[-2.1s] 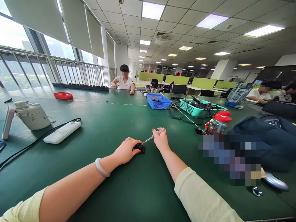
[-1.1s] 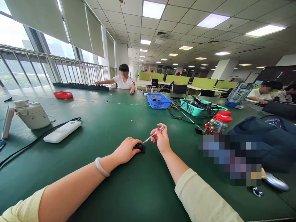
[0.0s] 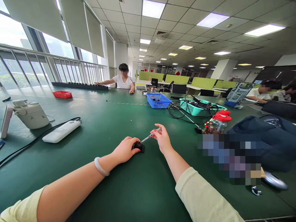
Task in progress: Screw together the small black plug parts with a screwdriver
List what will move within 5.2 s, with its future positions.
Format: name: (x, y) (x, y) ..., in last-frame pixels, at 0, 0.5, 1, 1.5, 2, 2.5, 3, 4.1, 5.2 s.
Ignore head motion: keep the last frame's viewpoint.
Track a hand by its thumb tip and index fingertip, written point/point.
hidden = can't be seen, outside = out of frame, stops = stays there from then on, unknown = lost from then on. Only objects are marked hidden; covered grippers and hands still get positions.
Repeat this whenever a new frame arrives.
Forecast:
slim silver screwdriver: (151, 135) (154, 135) (154, 134) (153, 134) (152, 135) (152, 136) (151, 137) (145, 147) (147, 136)
right hand: (160, 127)/(161, 124) (165, 126)/(167, 123) (162, 125)/(167, 123) (163, 126)/(166, 123) (162, 127)/(165, 124) (162, 127)/(164, 124) (160, 129)/(163, 129) (151, 134)/(152, 131) (155, 133)/(153, 124)

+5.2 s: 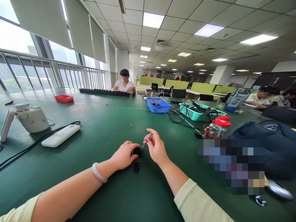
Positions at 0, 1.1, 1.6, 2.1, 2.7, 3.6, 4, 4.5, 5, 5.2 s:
slim silver screwdriver: (146, 141) (150, 141) (148, 142) (150, 140) (150, 140) (146, 142) (147, 141) (153, 136) stops
small black plug insert: (136, 166) (136, 166) (136, 166) (136, 166) (136, 166) (136, 166) (136, 166) (136, 166) (136, 166) (127, 165)
flat black plug cover: hidden hidden hidden hidden hidden hidden hidden (131, 148) (123, 151) (122, 150)
left hand: (144, 154)/(148, 146) (145, 153)/(148, 144) (145, 153)/(148, 144) (145, 153)/(147, 143) (142, 153)/(148, 143) (143, 153)/(148, 146) (143, 151)/(148, 146) (136, 147)/(139, 143) (152, 170)/(154, 152) (152, 156)/(151, 151)
right hand: (155, 138)/(153, 129) (159, 135)/(159, 127) (154, 138)/(154, 130) (158, 136)/(158, 129) (159, 135)/(160, 127) (153, 140)/(152, 132) (153, 138)/(152, 131) (164, 133)/(167, 127) stops

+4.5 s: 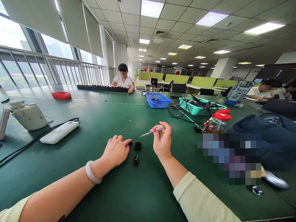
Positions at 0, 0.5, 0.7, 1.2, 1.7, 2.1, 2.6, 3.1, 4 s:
black plug housing: (138, 146) (138, 145) (135, 145) (100, 154) (41, 156) stops
small black plug insert: (136, 161) (136, 161) (127, 159) (106, 156) (95, 155) (72, 150) (39, 143) (35, 150) hidden
flat black plug cover: (130, 144) (122, 146) (121, 145) (80, 153) (17, 163) (17, 163) hidden hidden hidden
left hand: (136, 143)/(138, 138) (151, 164)/(153, 146) (151, 151)/(151, 146) (114, 153)/(117, 148) (89, 157)/(93, 140) (89, 155)/(95, 148) (54, 140)/(54, 139) (55, 145)/(51, 147) (50, 148)/(53, 143)

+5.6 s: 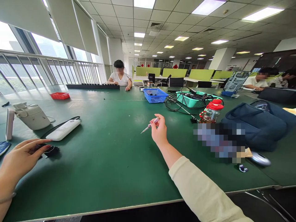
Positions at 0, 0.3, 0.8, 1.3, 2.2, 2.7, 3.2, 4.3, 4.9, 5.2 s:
black plug housing: (52, 151) (52, 151) (52, 151) (52, 151) (51, 150) (52, 150) (52, 151) (56, 147) stops

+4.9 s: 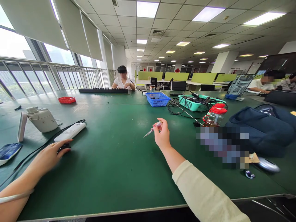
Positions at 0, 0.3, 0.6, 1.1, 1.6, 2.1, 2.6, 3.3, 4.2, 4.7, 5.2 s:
black plug housing: (64, 147) (64, 147) (65, 148) (66, 149) (103, 142) (140, 142) stops
left hand: (77, 144)/(79, 138) (77, 145)/(79, 139) (77, 145)/(80, 139) (77, 145)/(77, 141) (111, 143)/(114, 137) (147, 142)/(150, 133) (146, 143)/(149, 132) (144, 141)/(148, 133) (142, 142)/(148, 138) stops
right hand: (162, 124)/(163, 118) (161, 124)/(164, 119) (161, 124)/(164, 119) (161, 124)/(164, 118) (160, 123)/(164, 118) (162, 120)/(165, 126) (159, 123)/(161, 127) (160, 124)/(163, 126) (158, 123)/(161, 123) (158, 124)/(160, 128) (158, 124)/(159, 127)

